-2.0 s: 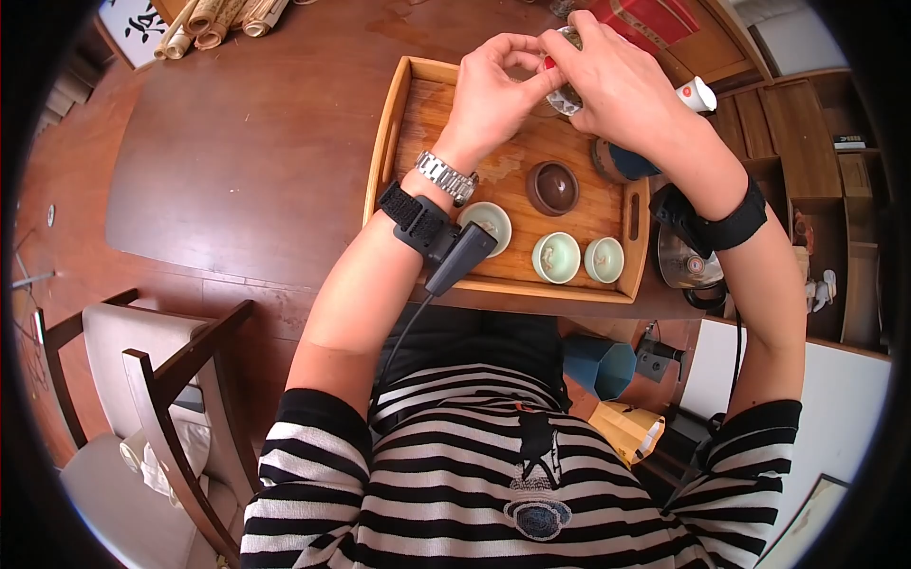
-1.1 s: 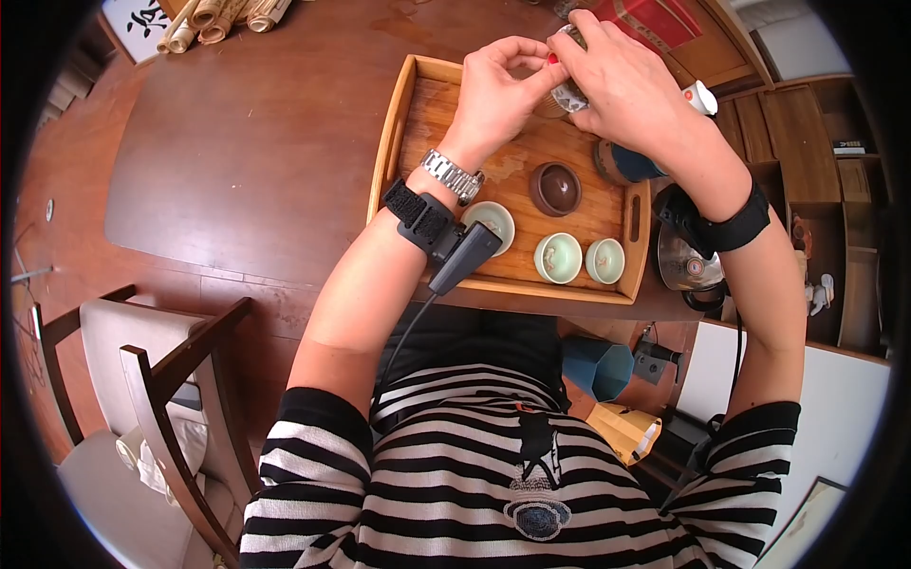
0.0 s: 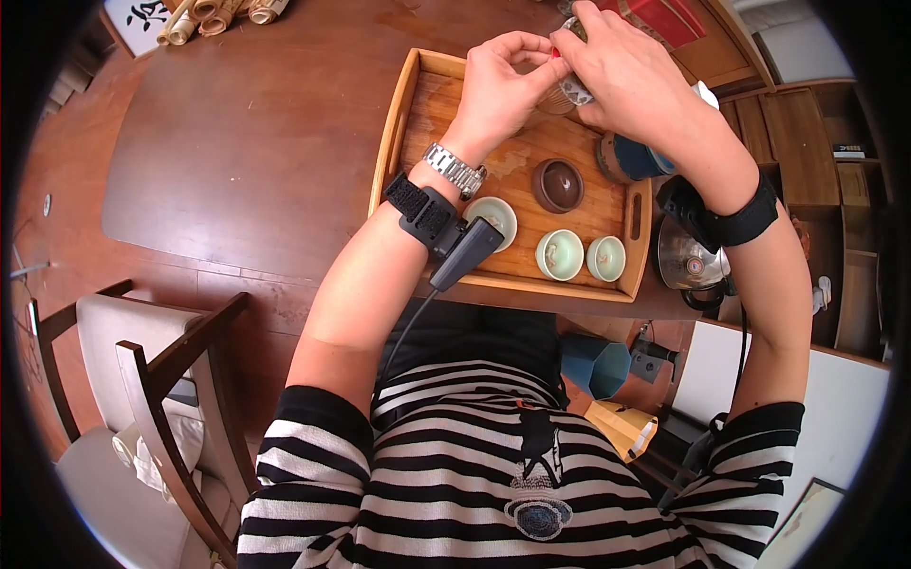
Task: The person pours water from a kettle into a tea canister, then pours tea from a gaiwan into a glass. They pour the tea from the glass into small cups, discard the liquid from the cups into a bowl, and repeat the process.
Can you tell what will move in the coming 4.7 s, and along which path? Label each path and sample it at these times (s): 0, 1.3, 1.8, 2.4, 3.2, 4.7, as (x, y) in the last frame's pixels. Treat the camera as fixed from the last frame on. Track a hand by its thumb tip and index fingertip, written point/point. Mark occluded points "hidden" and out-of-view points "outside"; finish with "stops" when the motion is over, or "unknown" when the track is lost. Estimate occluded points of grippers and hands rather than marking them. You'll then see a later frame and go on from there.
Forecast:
gold patterned gaiwan with red knob: (574, 68) (571, 71) hidden hidden hidden (610, 66)
right hand: (592, 95)/(577, 42) (589, 92)/(579, 52) (583, 77)/(578, 49) (572, 63)/(576, 46) (570, 60)/(579, 45) (599, 94)/(612, 40)

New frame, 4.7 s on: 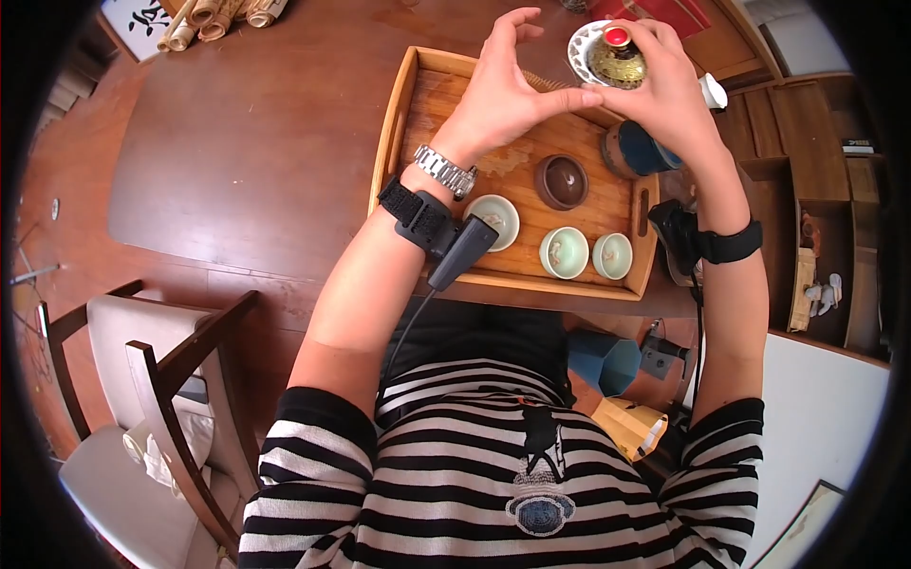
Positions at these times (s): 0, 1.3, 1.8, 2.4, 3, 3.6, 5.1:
gold patterned gaiwan with red knob: (609, 58) (586, 103) (586, 111) stops
ribbed glass pitcher: (552, 88) (537, 80) (535, 80) (534, 80) (533, 80) (532, 79) (481, 163)
left hand: (592, 96)/(533, 10) (545, 129)/(519, 57) (544, 127)/(520, 61) unknown
right hand: (598, 87)/(610, 31) (556, 118)/(590, 83) (555, 127)/(598, 90) (550, 125)/(579, 81) (557, 131)/(578, 75) (583, 152)/(603, 95) (658, 259)/(657, 246)

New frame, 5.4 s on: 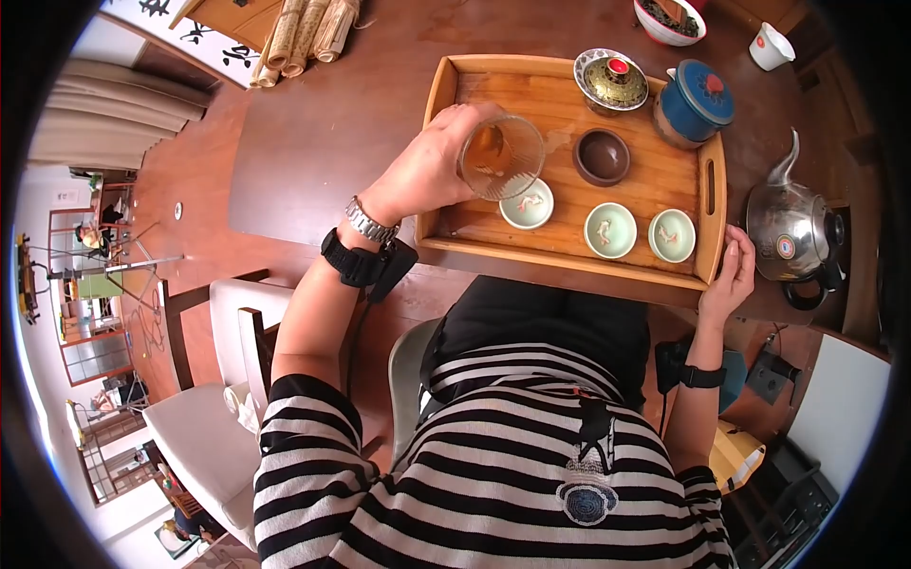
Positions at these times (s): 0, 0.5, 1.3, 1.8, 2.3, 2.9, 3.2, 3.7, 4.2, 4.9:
ribbed glass pitcher: (500, 155) (504, 162) (513, 177) (511, 174) (508, 154) (545, 141) (577, 157) (596, 195) (599, 202) (602, 207)
left hand: (488, 182)/(499, 112) (490, 183)/(506, 123) (486, 181)/(516, 134) (495, 179)/(518, 148) (516, 187)/(513, 119) (540, 198)/(548, 96) (559, 196)/(581, 108) (566, 203)/(608, 152) (567, 206)/(616, 163) (561, 208)/(622, 169)

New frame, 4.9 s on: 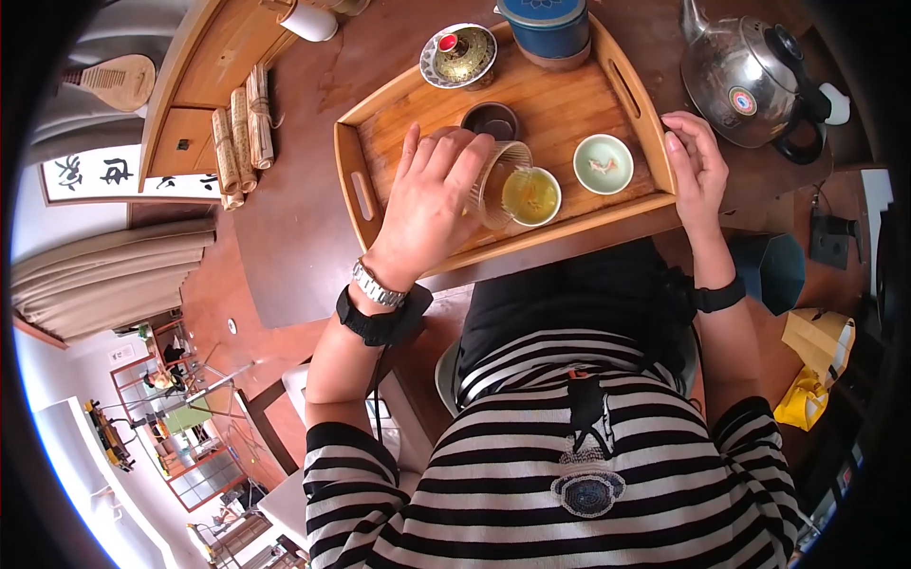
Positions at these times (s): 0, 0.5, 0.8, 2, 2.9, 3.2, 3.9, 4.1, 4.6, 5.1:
ribbed glass pitcher: (500, 184) (480, 158) (535, 137) (578, 140) (576, 141) (579, 142) (554, 124) (428, 103) (362, 115) (363, 116)
left hand: (468, 204)/(490, 140) (501, 205)/(468, 112) (531, 179)/(519, 84) (540, 159)/(586, 97) (560, 150)/(610, 120) (565, 149)/(611, 125) (541, 161)/(541, 74) (470, 139)/(409, 66) (384, 121)/(338, 100) (394, 122)/(346, 98)

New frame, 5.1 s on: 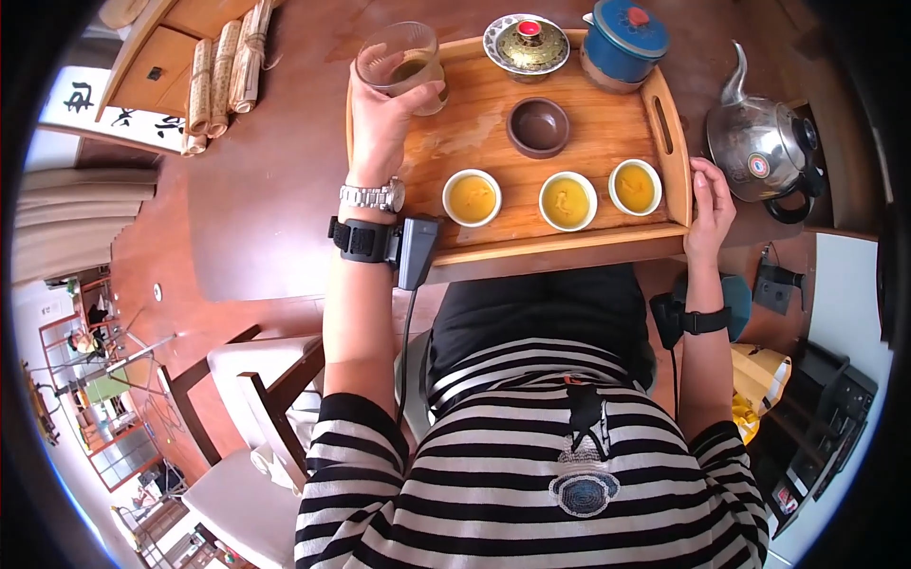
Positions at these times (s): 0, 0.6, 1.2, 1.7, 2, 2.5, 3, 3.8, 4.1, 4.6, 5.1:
pale green teacup: (635, 188) (635, 188) (635, 188) (635, 188) (634, 188) (631, 192) (606, 135) (586, 114) (582, 112) (570, 117) (559, 119)
left hand: (442, 87)/(387, 47) (346, 59)/(352, 56) (351, 59)/(359, 58) (349, 58)/(360, 59) (346, 59)/(359, 58) (346, 59)/(359, 58) (347, 58)/(358, 61) (343, 57)/(360, 61) (337, 60)/(361, 58) stops
right hand: (696, 174)/(693, 162) (566, 153)/(568, 102) (553, 165)/(531, 100) (635, 213)/(635, 140) (629, 217)/(628, 149) (628, 222)/(634, 151) (601, 164)/(607, 94) (589, 139)/(582, 76) (589, 139)/(576, 73) (589, 137)/(558, 84) (565, 130)/(530, 102)

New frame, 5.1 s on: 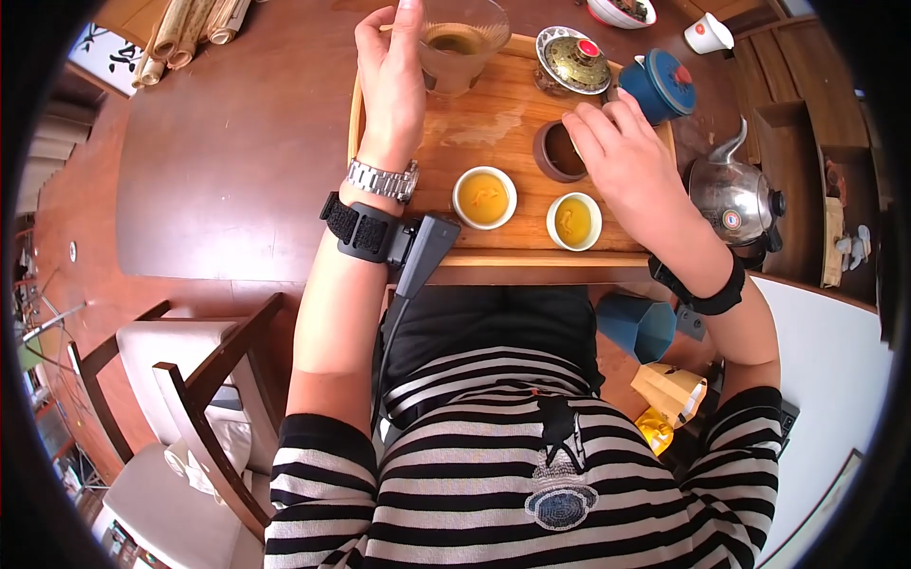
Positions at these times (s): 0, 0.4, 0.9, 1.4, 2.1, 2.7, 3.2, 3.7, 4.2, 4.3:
pale green teacup: (598, 142) (601, 142) (633, 202) (627, 211) stops
pale green teacup: (574, 222) (574, 222) (574, 222) (574, 222) (575, 221) (582, 217) (622, 162) (611, 148) (605, 145) (601, 146)
left hand: outside/(410, 8) outside/(411, 8) (394, 1)/(402, 10) (397, 2)/(391, 11) (389, 2)/(388, 9) (392, 2)/(397, 9) stops
right hand: (598, 154)/(576, 119) (614, 157)/(602, 110) (626, 224)/(644, 169) (620, 233)/(643, 180) (573, 248)/(600, 186) (575, 239)/(604, 182) (613, 186)/(638, 131) (607, 172)/(624, 114) (613, 169)/(609, 115) (613, 170)/(602, 118)

